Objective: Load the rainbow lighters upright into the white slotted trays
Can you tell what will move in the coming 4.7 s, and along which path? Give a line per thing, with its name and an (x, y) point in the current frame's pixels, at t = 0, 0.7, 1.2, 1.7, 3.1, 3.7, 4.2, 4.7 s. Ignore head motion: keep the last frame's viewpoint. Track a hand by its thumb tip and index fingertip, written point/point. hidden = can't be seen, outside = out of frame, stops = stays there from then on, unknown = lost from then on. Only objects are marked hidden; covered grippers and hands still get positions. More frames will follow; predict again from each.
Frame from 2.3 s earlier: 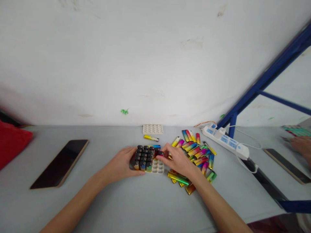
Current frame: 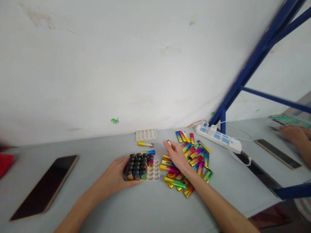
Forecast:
yellow rainbow lighter: (169, 144) (165, 150) (154, 164) (151, 162) (151, 162) (151, 162) hidden hidden
yellow and silver lighter: (145, 144) (145, 144) (145, 144) (145, 144) hidden (164, 146) (157, 165) (152, 167)
right hand: (163, 140)/(168, 151) (158, 149)/(166, 158) (150, 168)/(154, 168) (157, 147)/(158, 149) unknown

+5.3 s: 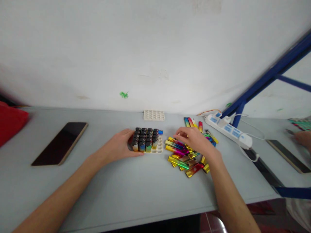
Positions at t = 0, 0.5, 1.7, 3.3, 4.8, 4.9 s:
green and gold lighter: (179, 163) (179, 162) (175, 131) (158, 144) (151, 146) (151, 146)
blue rainbow lighter: (160, 132) (160, 132) (160, 132) (160, 132) (171, 125) (171, 126)
left hand: (142, 154)/(135, 144) (140, 153)/(135, 143) (144, 148)/(139, 136) (142, 151)/(138, 140) (139, 151)/(135, 142) unknown
right hand: (172, 136)/(175, 140) (180, 164)/(181, 159) (168, 126)/(172, 136) (148, 149)/(157, 150) (164, 121)/(167, 134) (163, 123)/(168, 135)

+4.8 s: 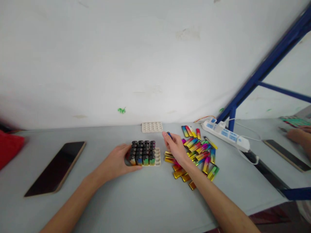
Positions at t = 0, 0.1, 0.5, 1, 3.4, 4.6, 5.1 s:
blue rainbow lighter: (170, 136) (169, 136) (162, 139) (159, 144) stops
blue rainbow lighter: (185, 131) (185, 131) (185, 131) (185, 131) (168, 136) (166, 143) (163, 146)
right hand: (162, 133)/(167, 144) (162, 134)/(168, 145) (159, 139)/(161, 146) (155, 148)/(159, 149) (164, 135)/(162, 138) (160, 143)/(168, 151) (158, 150)/(165, 153)

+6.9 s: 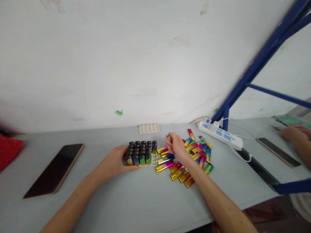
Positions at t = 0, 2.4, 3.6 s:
yellow and silver lighter: (169, 137) (154, 155) hidden
red and gold lighter: hidden (169, 139) (159, 154)
right hand: (167, 130)/(171, 143) (162, 135)/(168, 146) (154, 158)/(160, 163)

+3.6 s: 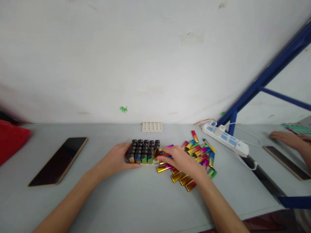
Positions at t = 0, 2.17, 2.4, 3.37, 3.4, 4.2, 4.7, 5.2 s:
white slotted tray: (145, 157) (144, 151) (145, 152) (145, 153) (145, 153) (145, 153) (144, 151) (157, 131)
white slotted tray: (153, 127) (153, 127) (153, 127) (153, 127) (153, 127) (153, 127) (165, 132) (178, 135)
red and gold lighter: (162, 153) (158, 148) (158, 148) hidden hidden hidden hidden hidden
red and gold lighter: (195, 137) (172, 138) (168, 140) (161, 155) (161, 155) (168, 129) stops
left hand: (140, 163)/(136, 152) (141, 158)/(135, 146) (141, 159)/(136, 146) (141, 159)/(137, 146) (141, 159)/(137, 146) (142, 159)/(138, 146) (141, 156)/(135, 147) (156, 135)/(149, 132)
right hand: (157, 157)/(163, 162) (172, 130)/(167, 142) (163, 140)/(162, 143) (151, 158)/(159, 158) (151, 158)/(159, 157) (159, 141)/(163, 147) (173, 137)/(173, 136) (188, 143)/(188, 145)

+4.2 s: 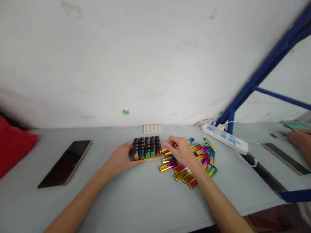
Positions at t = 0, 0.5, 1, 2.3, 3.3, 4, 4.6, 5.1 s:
white slotted tray: (147, 153) (146, 152) (158, 132) stops
white slotted tray: (154, 128) (165, 132) (178, 135) (158, 154) (159, 155) (155, 156) stops
yellow and silver lighter: (210, 144) (210, 144) (210, 144) (211, 142) (170, 130) (161, 142) (152, 147) (147, 147)
left hand: (144, 160)/(139, 148) (143, 156)/(136, 148) (156, 136)/(149, 133) (156, 162)/(153, 149) (151, 166)/(148, 150) (151, 167)/(149, 151) (151, 168)/(148, 153) (151, 166)/(146, 152)
right hand: (160, 141)/(164, 147) (173, 137)/(173, 136) (187, 142)/(188, 143) (216, 140)/(215, 140) (164, 128)/(166, 137) (157, 141)/(158, 148) (149, 150)/(151, 151) (145, 151)/(149, 148)

